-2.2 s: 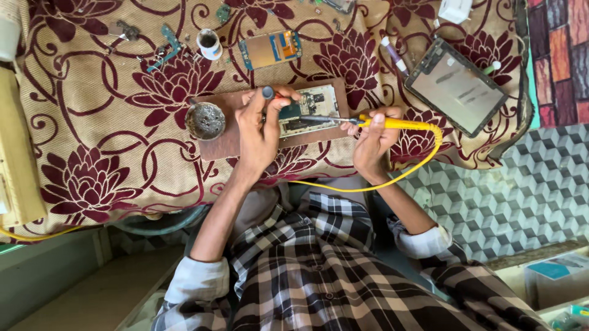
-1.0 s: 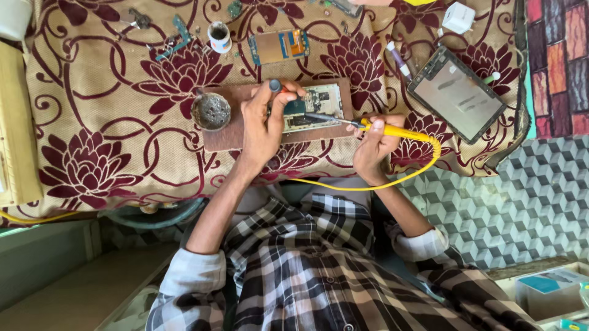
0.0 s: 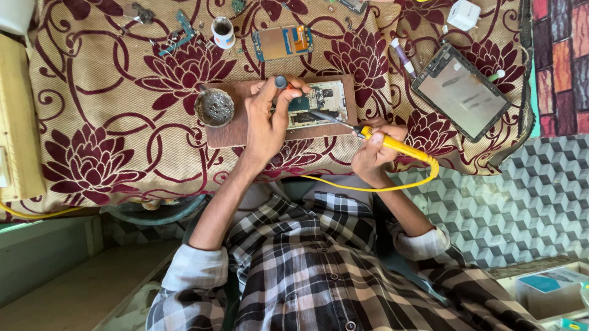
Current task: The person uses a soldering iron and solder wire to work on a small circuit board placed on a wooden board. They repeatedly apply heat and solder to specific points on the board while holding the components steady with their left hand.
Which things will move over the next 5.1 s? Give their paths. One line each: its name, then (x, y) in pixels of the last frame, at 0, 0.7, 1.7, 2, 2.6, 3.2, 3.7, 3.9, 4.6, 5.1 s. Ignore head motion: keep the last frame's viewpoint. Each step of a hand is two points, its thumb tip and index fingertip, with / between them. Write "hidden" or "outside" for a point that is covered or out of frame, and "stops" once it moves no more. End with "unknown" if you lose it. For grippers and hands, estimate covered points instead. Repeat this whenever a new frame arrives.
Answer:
yellow soldering iron: (372, 134) (368, 138) (391, 111) (388, 114) (392, 98) (392, 103) (389, 103) (390, 102) (387, 94) (374, 46)
right hand: (377, 137)/(378, 131) (373, 140)/(377, 133) (409, 107)/(398, 107) (399, 107)/(394, 111) (402, 83)/(398, 90) (405, 94)/(400, 97) (403, 93)/(395, 96) (406, 93)/(396, 95) (397, 78)/(392, 84) (369, 30)/(373, 48)

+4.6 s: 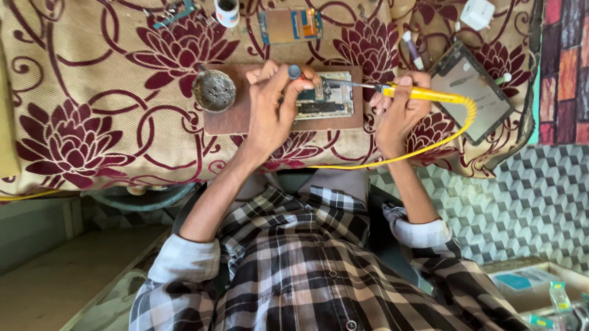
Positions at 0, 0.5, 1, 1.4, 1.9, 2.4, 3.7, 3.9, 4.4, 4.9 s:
yellow soldering iron: (394, 91) (388, 39) (391, 43) (392, 49) (390, 35) (398, 85) (379, 126) (380, 126) (371, 120) (362, 112)
right hand: (406, 75)/(400, 81) (385, 21)/(387, 41) (387, 25)/(391, 42) (390, 32)/(394, 51) (389, 16)/(389, 36) (414, 72)/(402, 82) (389, 126)/(388, 120) (387, 127)/(388, 120) (374, 110)/(381, 115) (365, 97)/(371, 111)

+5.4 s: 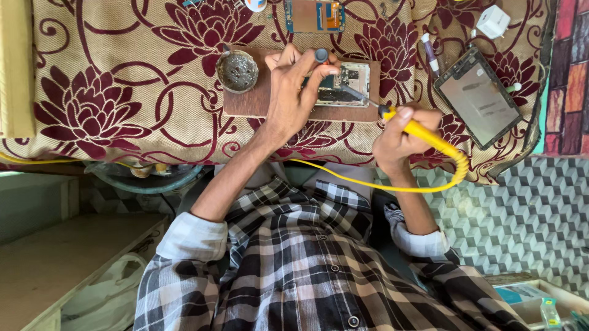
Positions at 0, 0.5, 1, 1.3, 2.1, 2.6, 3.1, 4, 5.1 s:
yellow soldering iron: (396, 118) (420, 101) (415, 98) (413, 96) (412, 94) (427, 38) (417, 24) (422, 51) (407, 106)
red screwdriver with grey cap: (324, 58) (325, 60) (337, 68) (335, 64) (331, 70) (333, 69) (328, 64) (323, 63) (285, 69)
left hand: (334, 70)/(335, 64) (335, 66)/(335, 68) (338, 74)/(342, 73) (338, 75)/(341, 71) (334, 73)/(342, 74) (335, 75)/(342, 75) (333, 69)/(339, 69) (328, 67)/(338, 68) (296, 74)/(299, 70)
right hand: (407, 108)/(410, 113) (435, 106)/(425, 94) (431, 91)/(420, 96) (427, 91)/(416, 94) (424, 83)/(416, 94) (419, 22)/(425, 40) (409, 16)/(407, 25) (426, 38)/(416, 56) (423, 106)/(408, 98)

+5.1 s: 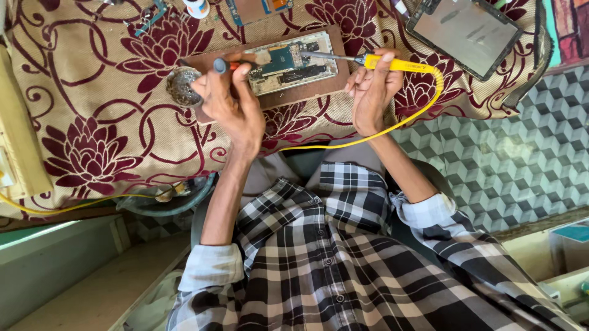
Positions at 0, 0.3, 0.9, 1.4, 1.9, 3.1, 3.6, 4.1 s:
yellow soldering iron: (374, 62) (367, 68) (359, 86) (351, 86) (349, 97) (355, 95) (356, 92) (363, 85)
red screwdriver with grey cap: (227, 66) (233, 73) (246, 83) (255, 82) (257, 87) (240, 80) (229, 83) (237, 84)
left hand: (238, 68)/(242, 63) (242, 73)/(246, 70) (249, 76)/(257, 75) (253, 77)/(257, 74) (257, 80)/(255, 70) (245, 76)/(248, 68) (238, 82)/(245, 77) (246, 84)/(252, 77)
right hand: (389, 56)/(373, 53) (379, 65)/(367, 61) (366, 84)/(363, 79) (351, 79)/(357, 83) (349, 90)/(357, 89) (358, 92)/(363, 91) (357, 86)/(363, 87) (373, 77)/(370, 81)

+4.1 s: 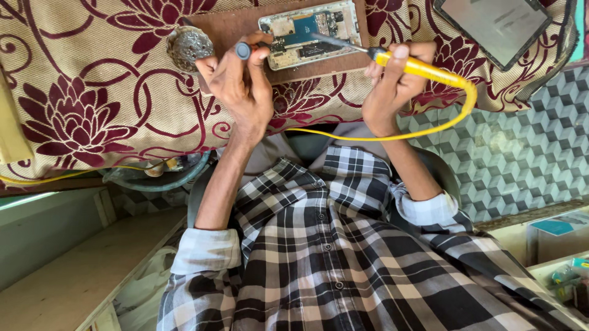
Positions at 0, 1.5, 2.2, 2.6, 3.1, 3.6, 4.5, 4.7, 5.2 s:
yellow soldering iron: (388, 61) outside outside outside outside (402, 10) (406, 16) (407, 18) (406, 27)
red screwdriver with grey cap: (248, 50) (247, 54) (242, 60) (248, 62) (247, 64) (241, 63) (289, 35) stops
left hand: (258, 51)/(264, 43) (246, 47)/(255, 38) (245, 54)/(256, 46) (250, 57)/(256, 44) (250, 54)/(258, 47) (249, 53)/(255, 52) (294, 35)/(306, 38) (294, 29)/(304, 34) (287, 35)/(302, 23)
right hand: (402, 51)/(396, 57) outside outside outside outside outside/(406, 14) outside/(406, 12) (418, 2)/(405, 15) (419, 14)/(413, 19)

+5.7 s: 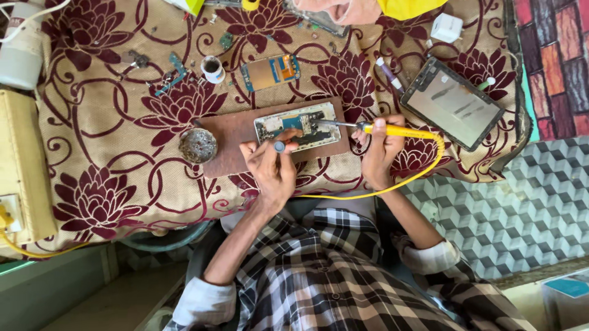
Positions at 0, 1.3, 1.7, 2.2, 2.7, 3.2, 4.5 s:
right hand: (380, 121)/(376, 125) (373, 133)/(371, 133) (378, 130)/(375, 131) (382, 130)/(376, 130) (385, 127)/(378, 130) (384, 123)/(376, 127) (385, 120)/(378, 125)

